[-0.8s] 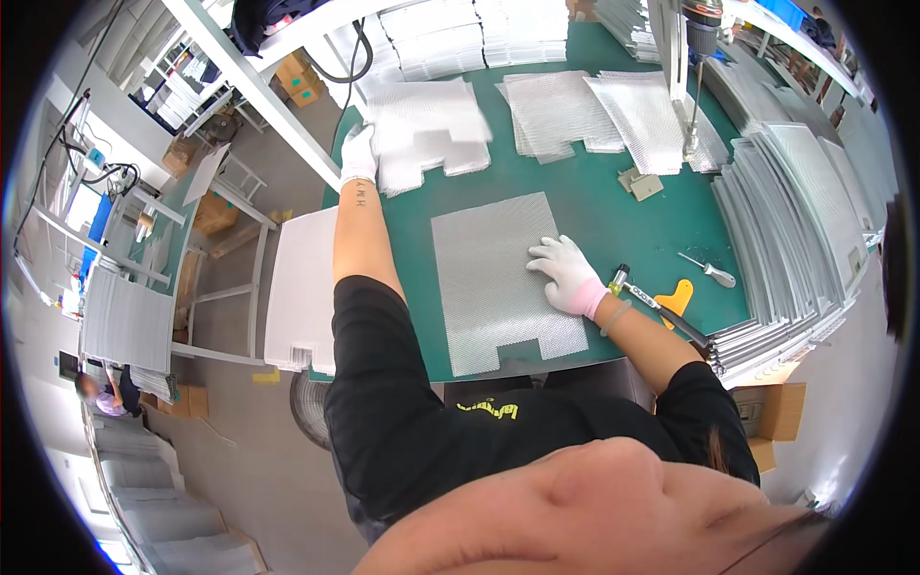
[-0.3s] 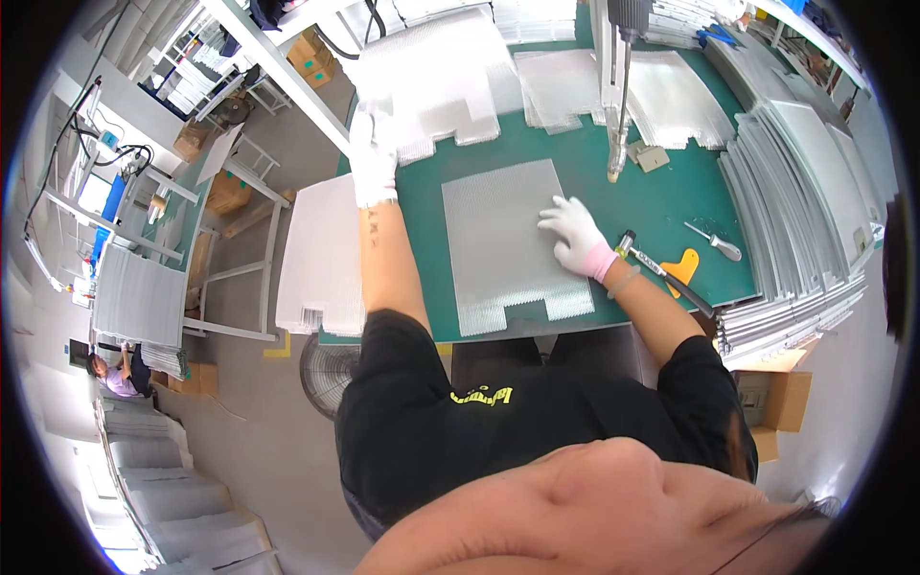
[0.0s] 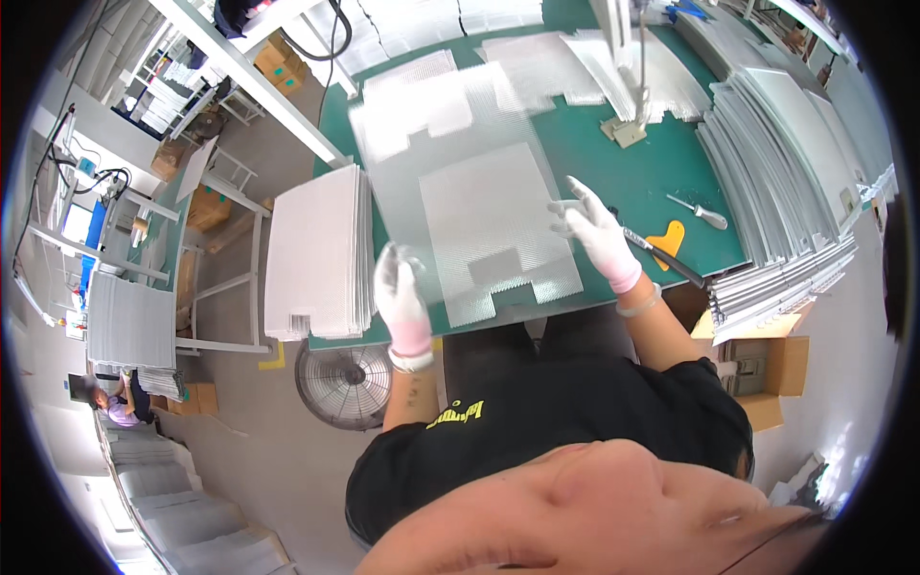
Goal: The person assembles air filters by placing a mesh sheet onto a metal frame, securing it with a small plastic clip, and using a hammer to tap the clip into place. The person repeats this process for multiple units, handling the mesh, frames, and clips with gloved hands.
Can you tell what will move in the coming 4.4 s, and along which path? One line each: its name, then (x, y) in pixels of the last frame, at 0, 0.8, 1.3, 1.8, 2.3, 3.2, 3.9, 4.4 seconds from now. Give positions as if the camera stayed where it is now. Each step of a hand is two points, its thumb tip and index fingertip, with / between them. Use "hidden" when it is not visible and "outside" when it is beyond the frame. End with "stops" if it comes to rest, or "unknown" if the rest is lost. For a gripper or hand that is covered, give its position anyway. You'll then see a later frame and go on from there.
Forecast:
notched silver mesh sheet: (457, 187) (496, 215) (496, 238) (496, 235) (500, 224) (501, 230) (500, 232) (523, 241)
notched silver mesh sheet: (454, 181) (492, 213) (318, 255) stops
left hand: (407, 261)/(393, 240) (466, 298)/(426, 274) (272, 325)/(251, 312) (428, 328)/(408, 300) (465, 300)/(425, 271) (469, 294)/(445, 269) (481, 268)/(461, 241) (527, 112)/(505, 114)
right hand: (565, 213)/(564, 186) (566, 260)/(571, 222) (549, 260)/(552, 218) (555, 276)/(560, 234) (571, 266)/(583, 222) (564, 264)/(566, 232) (595, 195)/(594, 174) (619, 120)/(616, 101)

